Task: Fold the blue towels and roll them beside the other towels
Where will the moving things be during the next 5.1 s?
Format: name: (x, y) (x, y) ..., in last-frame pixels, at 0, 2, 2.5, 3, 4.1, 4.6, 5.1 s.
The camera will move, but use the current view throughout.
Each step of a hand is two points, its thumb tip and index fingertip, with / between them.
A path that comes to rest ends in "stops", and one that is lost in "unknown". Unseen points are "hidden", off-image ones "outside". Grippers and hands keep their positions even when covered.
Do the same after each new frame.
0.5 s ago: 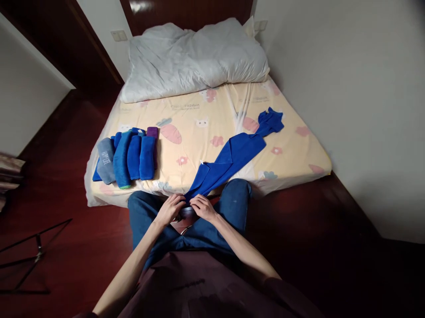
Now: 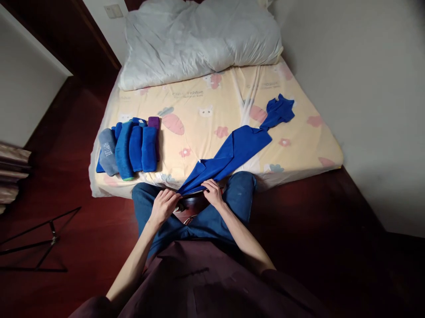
long blue towel: (226, 157) (172, 189) (176, 205) (177, 204) (230, 138) (224, 126) (222, 128)
right hand: (206, 188)/(199, 186) (262, 199)/(262, 201) (256, 240)/(248, 237) (273, 217)/(266, 215) (373, 112)/(374, 108) (333, 91)/(332, 90) (301, 137)/(298, 136)

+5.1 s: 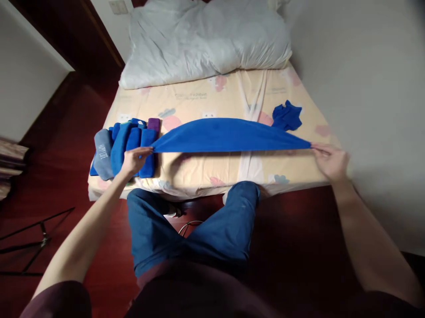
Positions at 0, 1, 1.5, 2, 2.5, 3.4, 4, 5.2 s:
long blue towel: (226, 136) (217, 158) (217, 158) (220, 157) (223, 150) (217, 148) stops
small crumpled blue towel: (286, 117) (286, 117) (275, 103) (286, 112) stops
left hand: (150, 151)/(153, 153) (189, 165)/(189, 157) (190, 165)/(192, 153) (177, 142)/(177, 138) (174, 130)/(168, 130) (209, 143)/(207, 136) (184, 137)/(177, 130) (189, 160)/(182, 152)
right hand: (311, 150)/(308, 147) (286, 146)/(286, 142) (278, 112)/(281, 105) (273, 137)/(273, 136) (281, 129)/(279, 125) (219, 144)/(218, 135) (267, 137)/(270, 132) (265, 161)/(269, 151)

